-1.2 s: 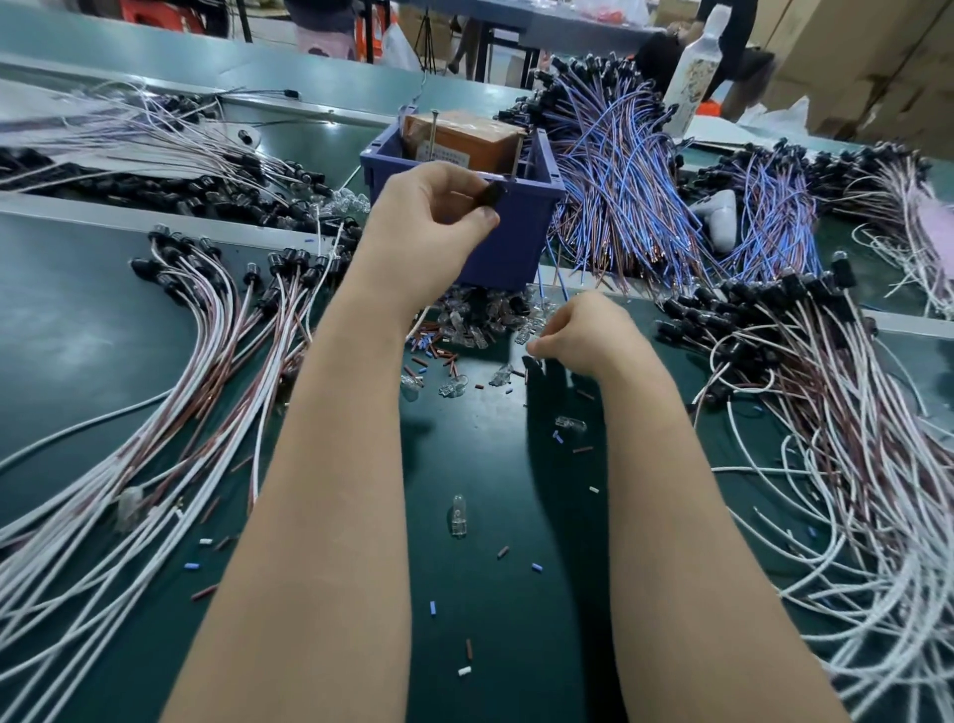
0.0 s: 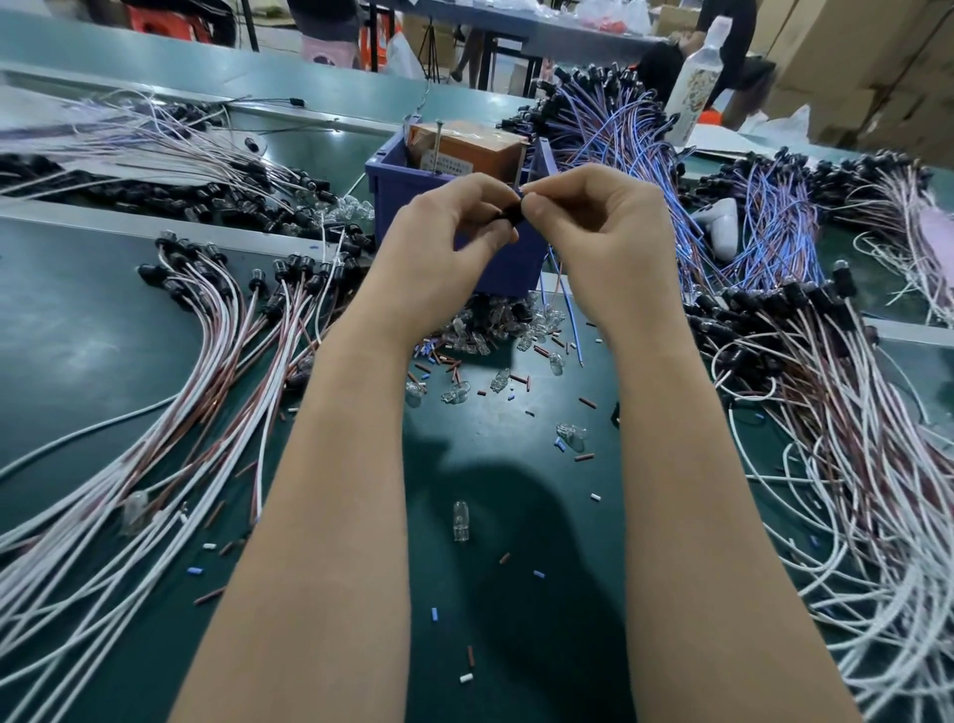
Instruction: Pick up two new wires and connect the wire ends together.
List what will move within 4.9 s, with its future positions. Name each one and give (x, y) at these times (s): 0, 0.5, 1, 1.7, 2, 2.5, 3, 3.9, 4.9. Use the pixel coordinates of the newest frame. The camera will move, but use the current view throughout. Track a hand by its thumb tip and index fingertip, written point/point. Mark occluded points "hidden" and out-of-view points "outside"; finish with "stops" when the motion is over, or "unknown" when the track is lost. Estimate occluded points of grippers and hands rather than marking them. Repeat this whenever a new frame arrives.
white and brown wire pair with black socket: (510, 215) (514, 232) (470, 266) (459, 304) (455, 317) (467, 266) (469, 340) (485, 337) (516, 372)
small clear light bulb: hidden hidden hidden (544, 507) (570, 523) (512, 454) (549, 424) (614, 372) (912, 204)
left hand: (509, 226)/(524, 209) (513, 233)/(522, 227) (390, 182)/(420, 189) (394, 126)/(431, 141) (279, 64)/(358, 112) (403, 195)/(426, 226) (395, 220)/(414, 220) (412, 233)/(433, 227) (497, 176)/(486, 147)
right hand: (525, 206)/(517, 200) (520, 215)/(526, 218) (574, 297)/(563, 320) (446, 306)/(443, 324) (457, 340)/(451, 358) (500, 262)/(481, 281) (547, 239)/(551, 230) (536, 243)/(530, 217) (586, 362)/(572, 367)

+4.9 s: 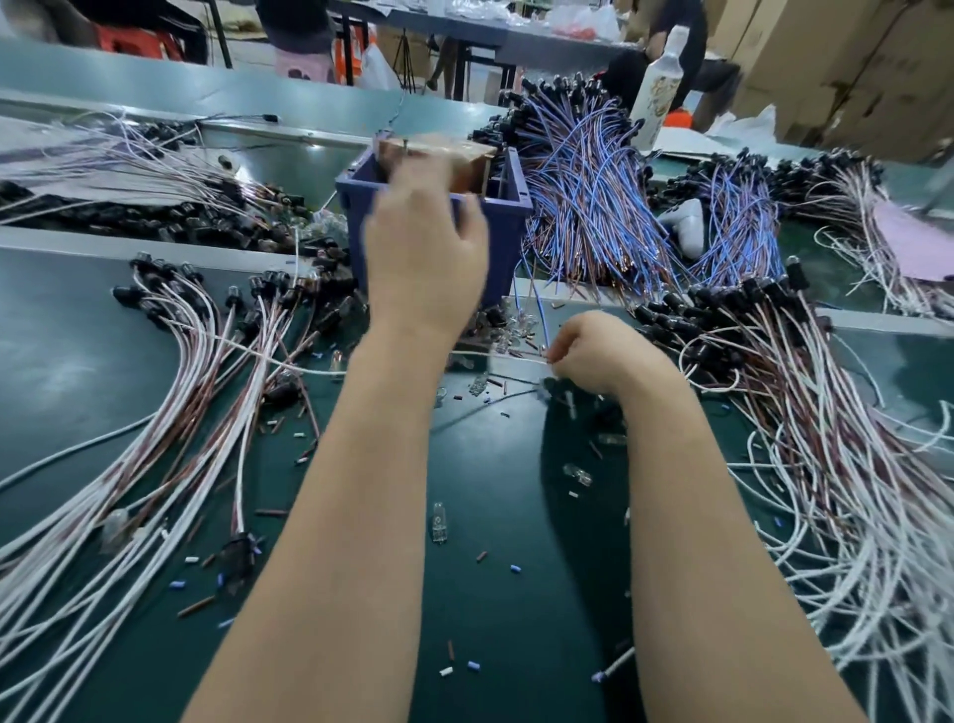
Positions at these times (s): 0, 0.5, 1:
white and brown wire pair with black socket: (492, 376) outside (929, 331)
small clear light bulb: (837, 206) outside hidden
left hand: (462, 189)/(451, 162) (867, 54)/(858, 138) outside/(903, 258)
right hand: (560, 363)/(548, 369) outside/(932, 139) outside

